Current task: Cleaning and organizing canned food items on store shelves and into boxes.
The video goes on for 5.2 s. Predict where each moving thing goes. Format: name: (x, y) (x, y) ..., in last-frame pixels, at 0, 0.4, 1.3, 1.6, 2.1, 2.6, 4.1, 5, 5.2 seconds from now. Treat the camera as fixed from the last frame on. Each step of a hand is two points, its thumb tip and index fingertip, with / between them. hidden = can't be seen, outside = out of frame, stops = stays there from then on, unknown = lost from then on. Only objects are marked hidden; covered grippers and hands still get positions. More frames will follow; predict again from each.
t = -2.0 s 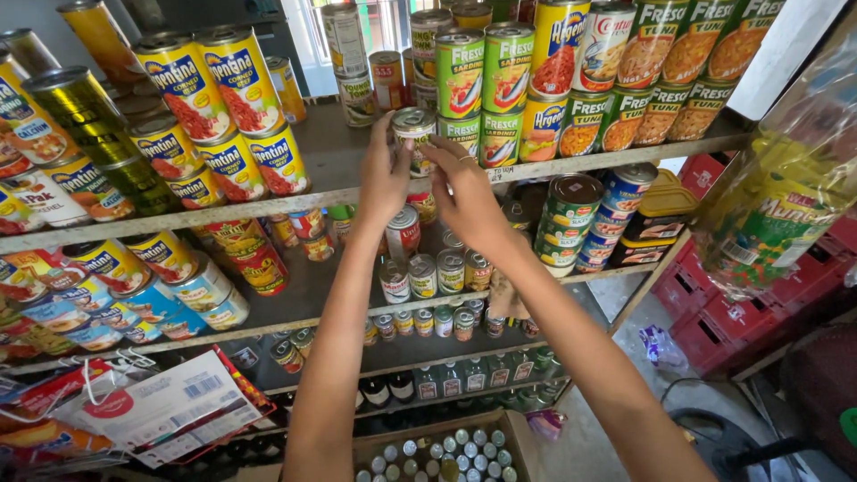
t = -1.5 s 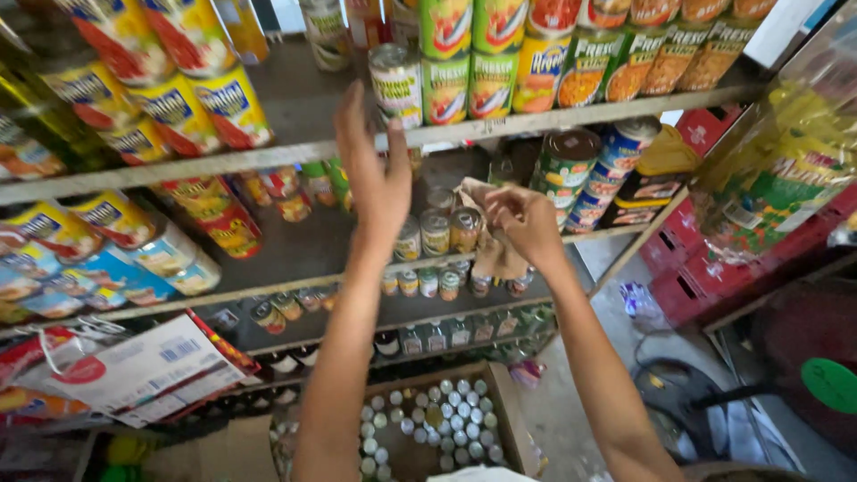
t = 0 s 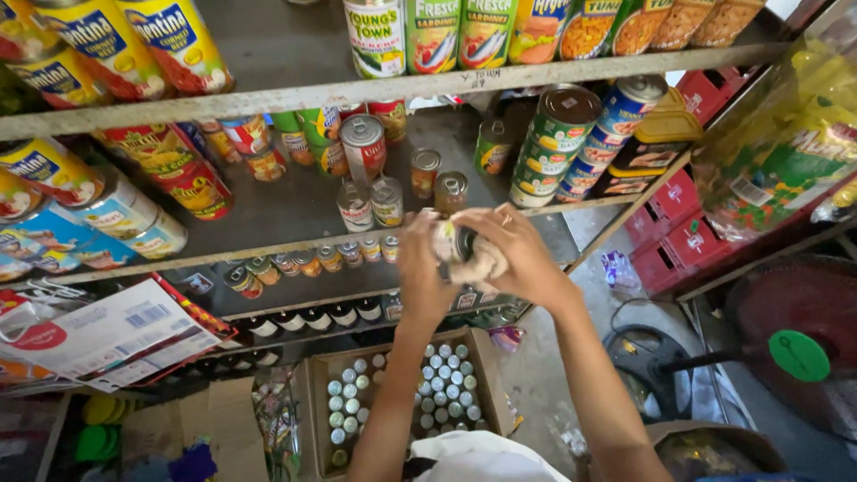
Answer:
Young's Town mackerel can: (451, 242) (463, 281) (454, 317) (449, 308) (434, 314) (422, 318) hidden (421, 297) (426, 283)
beige cleaning cloth: (479, 261) (495, 258) (487, 296) (465, 289) (421, 300) (427, 283) (427, 283) (480, 275) (427, 317)
left hand: (470, 259)/(434, 215) (481, 293)/(457, 263) (473, 325)/(452, 291) (473, 320)/(452, 289) (415, 273)/(432, 264) (385, 266)/(421, 256) (399, 263)/(427, 251) (395, 281)/(424, 277) (407, 285)/(441, 281)
right hand: (476, 276)/(460, 214) (497, 236)/(509, 210) (470, 299)/(460, 282) (461, 315)/(450, 298) (422, 322)/(417, 285) (448, 307)/(431, 290) (427, 300)/(440, 256) (498, 270)/(502, 261) (429, 332)/(428, 306)

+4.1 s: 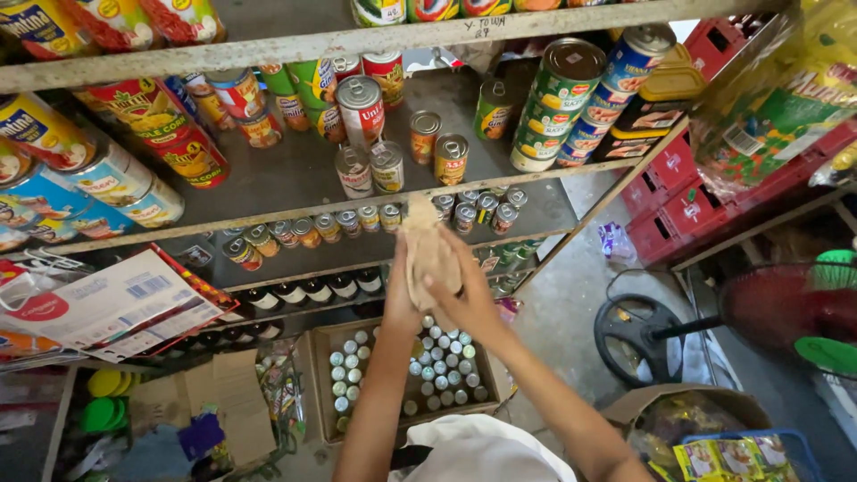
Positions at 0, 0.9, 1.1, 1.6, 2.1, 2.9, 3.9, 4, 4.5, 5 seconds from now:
Young's Town mackerel can: hidden (420, 272) (426, 258) (424, 265) (425, 281) (431, 313) (427, 217) (417, 185) outside outside
beige cleaning cloth: (428, 257) (484, 249) (432, 291) (429, 305) (446, 309) (448, 270) (487, 122) (515, 153) stops
left hand: (397, 238)/(426, 226) (393, 257)/(423, 252) (405, 260)/(440, 257) (402, 266)/(432, 268) (398, 258)/(435, 263) (412, 263)/(440, 265) (429, 217)/(408, 194) (434, 197)/(390, 162) outside outside
right hand: (427, 276)/(440, 230) (500, 245)/(504, 236) (429, 308)/(428, 281) (435, 311)/(432, 289) (445, 313)/(452, 300) (438, 297)/(439, 261) (473, 156)/(466, 146) (460, 175)/(450, 155) outside outside

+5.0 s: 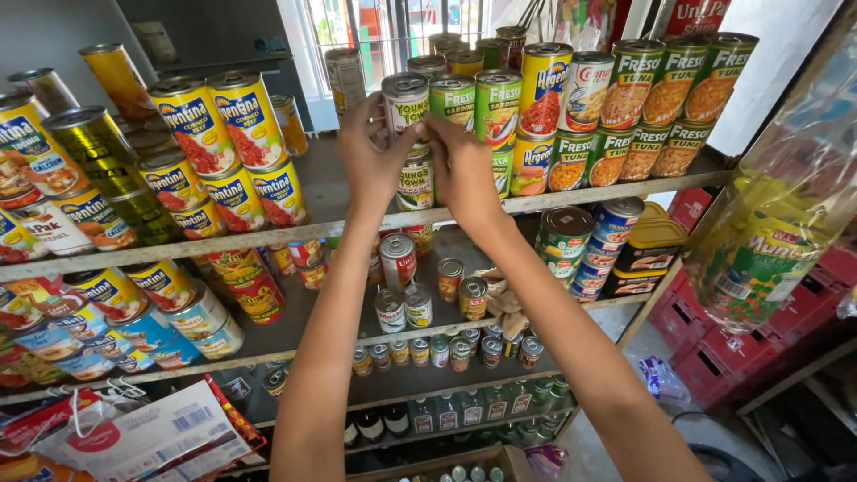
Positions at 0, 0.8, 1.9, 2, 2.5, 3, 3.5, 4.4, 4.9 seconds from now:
Young's Town mackerel can: (407, 108) (416, 155) (416, 155) (416, 155) (416, 155) hidden hidden hidden hidden
Young's Town mackerel can: (418, 307) (418, 307) (443, 320) (444, 317) (456, 356) (471, 408) (498, 411) (460, 442) (450, 428)
beige cleaning cloth: (506, 303) (506, 303) (487, 299) (478, 301) (477, 334) (477, 365) (518, 375) (451, 391) (472, 393)
left hand: (417, 125)/(383, 95) (419, 219)/(393, 192) (448, 335)/(436, 313) (452, 332)/(438, 303) (499, 393)/(471, 358) (507, 418)/(486, 388) (521, 429)/(497, 397) (442, 407)/(457, 397) (453, 398)/(465, 384)
right hand: (436, 142)/(428, 118) (478, 228)/(473, 212) (514, 324)/(524, 309) (513, 327)/(521, 311) (480, 380)/(492, 352) (495, 413)/(501, 399) (524, 393)/(535, 383) (474, 426)/(461, 393) (478, 392)/(473, 355)

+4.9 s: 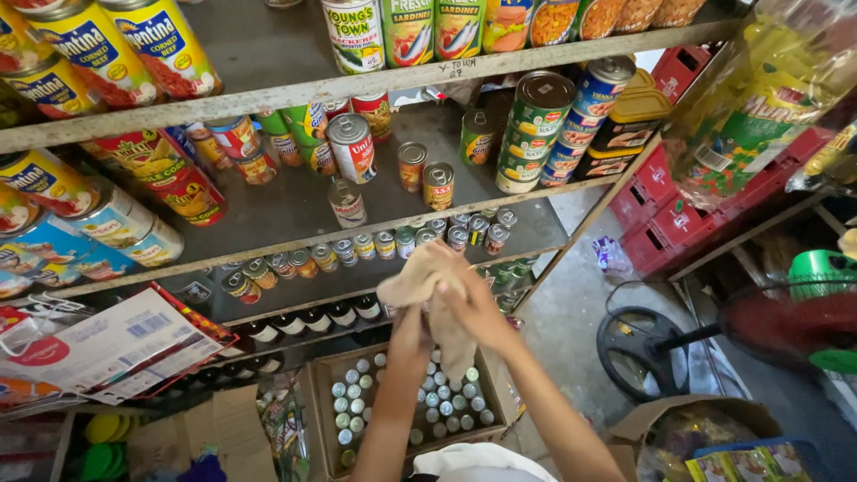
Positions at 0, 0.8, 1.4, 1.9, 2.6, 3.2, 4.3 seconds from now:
Young's Town mackerel can: (410, 316) (388, 296) (421, 291) (427, 290) (432, 302) (435, 327) (408, 279)
beige cleaning cloth: (431, 292) (478, 286) (453, 278) (457, 269) (457, 296) (453, 284) (452, 272)
left hand: (413, 289)/(425, 273) (360, 276)/(391, 267) (395, 273)/(425, 268) (401, 274)/(426, 272) (411, 281)/(439, 280) (431, 311)/(435, 291) (383, 267)/(411, 262)
right hand: (438, 284)/(431, 247) (459, 284)/(461, 277) (442, 290)/(446, 257) (449, 279)/(461, 246) (450, 331)/(443, 314) (440, 299)/(451, 275) (454, 297)/(436, 288)

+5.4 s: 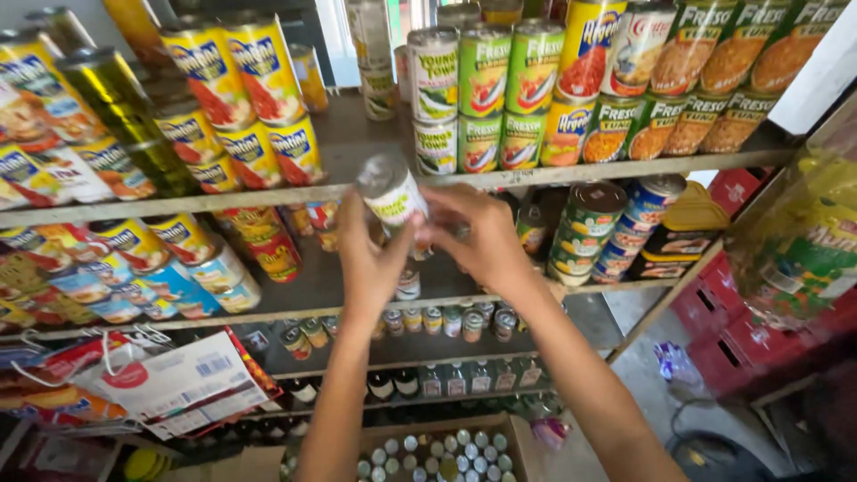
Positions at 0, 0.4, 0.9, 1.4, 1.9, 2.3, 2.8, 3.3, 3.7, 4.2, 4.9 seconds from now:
Young's Town mackerel can: (392, 194) (385, 131) (395, 145) (401, 183) stops
white and red Master can: (407, 283) (407, 283) (407, 283) (406, 271) (444, 292) (478, 344) (455, 363) (459, 373) (454, 374) (454, 374) (444, 378)
beige cleaning cloth: (527, 303) (536, 286) (536, 286) (536, 286) (532, 287) (529, 280) (493, 361) (493, 348) (490, 344) (498, 345) (470, 354)
left hand: (419, 216)/(386, 185) (406, 146)/(370, 114) (404, 166)/(397, 139) (409, 267)/(379, 251) (460, 299)/(433, 275) (493, 352)/(468, 316) (479, 371)/(458, 341) (473, 383)/(459, 351) (471, 381)/(453, 353) (484, 380)/(455, 358) (423, 346)/(456, 346)
right hand: (427, 232)/(425, 188) (422, 169)/(411, 127) (426, 190)/(416, 155) (434, 274)/(426, 257) (517, 289)/(511, 263) (531, 305)/(551, 286) (495, 397)/(480, 370) (505, 393)/(482, 370) (493, 401)/(474, 382) (506, 367)/(503, 336) (464, 380)/(453, 356)

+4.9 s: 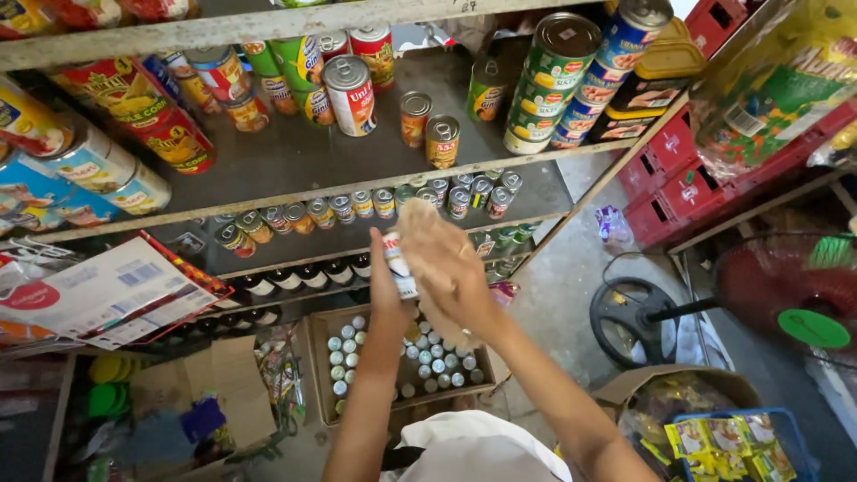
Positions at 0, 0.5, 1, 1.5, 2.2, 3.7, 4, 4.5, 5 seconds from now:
white and red Master can: (399, 264) (401, 247) (400, 242) (395, 239) (403, 275) (393, 216) (404, 210) (327, 74) outside
beige cleaning cloth: (428, 254) (448, 234) (452, 234) (454, 223) (406, 203) (461, 244) (483, 105) (481, 128) (477, 169)
left hand: (372, 232)/(409, 229) (395, 232)/(416, 228) (381, 229)/(406, 222) (375, 226)/(398, 215) (382, 236)/(406, 227) (360, 211)/(400, 200) (377, 209)/(407, 195) (348, 106)/(294, 63) outside
right hand: (421, 269)/(406, 245) (429, 261)/(421, 245) (436, 263)/(427, 247) (428, 253)/(425, 239) (400, 263)/(388, 246) (459, 219)/(462, 204) (465, 139)/(484, 121) (375, 126)/(362, 68) outside

